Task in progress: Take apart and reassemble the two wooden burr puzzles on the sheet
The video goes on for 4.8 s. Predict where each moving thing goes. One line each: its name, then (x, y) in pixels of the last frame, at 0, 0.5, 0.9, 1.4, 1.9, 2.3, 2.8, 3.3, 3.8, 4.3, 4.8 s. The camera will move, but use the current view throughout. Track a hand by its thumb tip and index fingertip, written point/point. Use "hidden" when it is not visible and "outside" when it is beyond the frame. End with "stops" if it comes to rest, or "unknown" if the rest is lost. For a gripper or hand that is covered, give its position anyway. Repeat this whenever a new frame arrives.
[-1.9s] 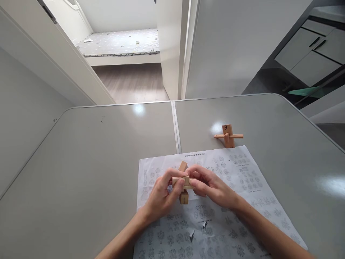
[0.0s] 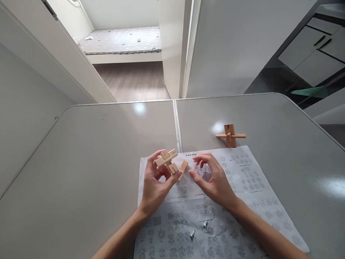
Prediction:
light wooden burr puzzle: (168, 160) (169, 160) (169, 161) (169, 160) (171, 163) (177, 166) (182, 170) (184, 171) (184, 172) (183, 171) (187, 178)
light wooden key stick: (183, 170) (183, 170) (183, 172) (186, 172) (188, 168) (187, 168) (190, 170) (189, 171) (188, 175) (192, 167) (197, 175)
left hand: (180, 171)/(165, 154) (180, 169)/(166, 153) (180, 170)/(167, 154) (180, 170)/(167, 154) (182, 173)/(169, 155) (187, 179)/(176, 158) (185, 180)/(181, 162) (187, 179)/(184, 163) (189, 180)/(186, 163) (192, 187)/(184, 161) (195, 201)/(191, 169)
right hand: (191, 170)/(192, 162) (182, 184)/(178, 170) (188, 177)/(182, 163) (190, 174)/(183, 169) (193, 170)/(187, 166) (194, 170)/(188, 170) (192, 174)/(190, 169) (193, 176)/(188, 171) (192, 180)/(187, 174) (194, 172)/(190, 165) (194, 178)/(202, 187)

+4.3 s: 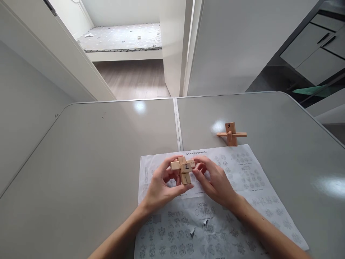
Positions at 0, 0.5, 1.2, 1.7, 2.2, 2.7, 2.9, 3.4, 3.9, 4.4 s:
light wooden burr puzzle: (183, 169) (188, 176) (187, 178) (189, 182) (194, 163) (215, 144) (216, 144) (218, 146) stops
light wooden key stick: (192, 165) (197, 173) (197, 176) hidden hidden hidden hidden hidden hidden hidden
left hand: (192, 184)/(184, 159) (195, 199)/(191, 167) (195, 201)/(192, 167) (195, 199)/(191, 168) (188, 180)/(183, 154) (181, 167)/(183, 164) (180, 167)/(183, 165) (181, 167)/(183, 167) (182, 170)/(185, 171) (183, 170)/(186, 175)
right hand: (194, 170)/(191, 163) (194, 176)/(203, 185) (193, 177)/(204, 190) (194, 175)/(207, 192) (201, 163)/(200, 188) (215, 145)/(210, 153) (216, 145)/(211, 153) (213, 145)/(207, 154) (190, 171)/(191, 176) (189, 172)/(189, 178)

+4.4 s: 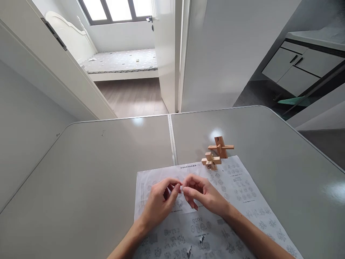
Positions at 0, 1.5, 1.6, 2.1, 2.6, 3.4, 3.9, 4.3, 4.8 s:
right hand: (183, 188)/(185, 193) (185, 182)/(187, 187) stops

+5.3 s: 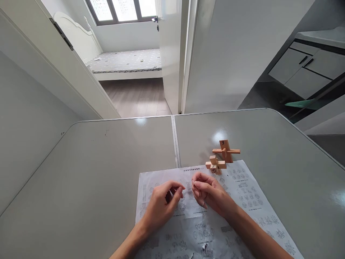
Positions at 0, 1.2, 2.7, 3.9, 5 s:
brown wooden slat with cross-shaped slot: (232, 151) (232, 151) (234, 151) (186, 196) (182, 184)
brown wooden slat with straight slot: (225, 153) (225, 153) (235, 153) (184, 193) (181, 184)
brown wooden slat with C-shaped notch: (225, 145) (225, 145) (228, 148) (185, 193) (184, 182)
left hand: (180, 189)/(184, 194) (179, 189)/(183, 194) (180, 189)/(183, 195) (174, 184)/(173, 197) (172, 181)/(171, 197)
right hand: (194, 183)/(195, 187) (247, 168)/(240, 188) (244, 150)/(246, 160) (196, 203)/(202, 208) (189, 184)/(188, 183)

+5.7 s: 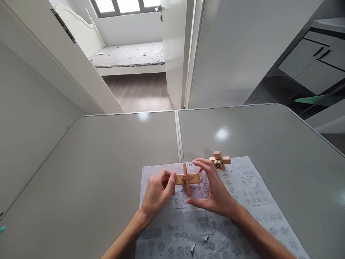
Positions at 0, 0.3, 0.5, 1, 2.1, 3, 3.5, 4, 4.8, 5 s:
brown wooden slat with cross-shaped slot: (187, 180) (189, 182) (189, 182) (192, 180) (189, 187) (187, 176) stops
brown wooden slat with straight slot: (187, 179) (188, 180) (188, 181) (184, 178) (180, 174) (186, 188) (186, 192) (187, 193) (185, 197) (180, 201)
brown wooden slat with C-shaped notch: (187, 178) (190, 182) (190, 182) (184, 179) (176, 178) (181, 192) (180, 193) (181, 194) (182, 201) (187, 192)
left hand: (177, 174)/(174, 187) (178, 175)/(176, 187) (178, 176)/(176, 187) (174, 171)/(172, 183) (165, 169)/(166, 177) (171, 175)/(173, 182) (173, 175)/(173, 184) (174, 176)/(173, 185) (181, 209)/(189, 193) (178, 199)/(182, 197)
right hand: (187, 197)/(192, 164) (186, 197)/(186, 166) (187, 196)/(187, 167) (189, 192)/(191, 164) (188, 198)/(184, 170) (187, 194)/(183, 172) (195, 186)/(183, 180) (194, 187)/(183, 180) stops

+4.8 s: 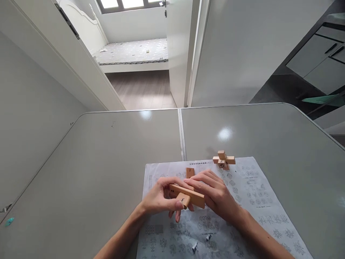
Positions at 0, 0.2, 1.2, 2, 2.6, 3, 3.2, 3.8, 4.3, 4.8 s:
brown wooden slat with cross-shaped slot: (190, 174) (190, 174) (190, 174) (190, 174) (190, 174) (190, 188) (190, 188) (176, 173) (164, 164) (163, 162)
brown wooden slat with straight slot: (188, 196) (182, 200) (175, 176) (176, 176) (176, 169) (175, 165) (174, 165) (150, 169) stops
brown wooden slat with C-shaped notch: (184, 199) (189, 190) (196, 165) (191, 168) (190, 174) hidden hidden hidden hidden (157, 168)
left hand: (184, 208)/(191, 192) (181, 198)/(185, 196) (176, 173)/(175, 179) (177, 175)/(176, 172) (190, 190)/(192, 179) (193, 199)/(197, 176) (194, 199)/(198, 174) (182, 178)/(175, 161) (171, 169)/(165, 155) (187, 193)/(184, 198)
right hand: (197, 188)/(184, 183) (197, 186)/(185, 181) (200, 172)/(195, 170) (201, 171)/(200, 177) (198, 175)/(194, 171) (197, 175)/(193, 171) (197, 174)/(194, 171) (197, 174)/(194, 172) (197, 175)/(193, 173) (200, 173)/(197, 168)

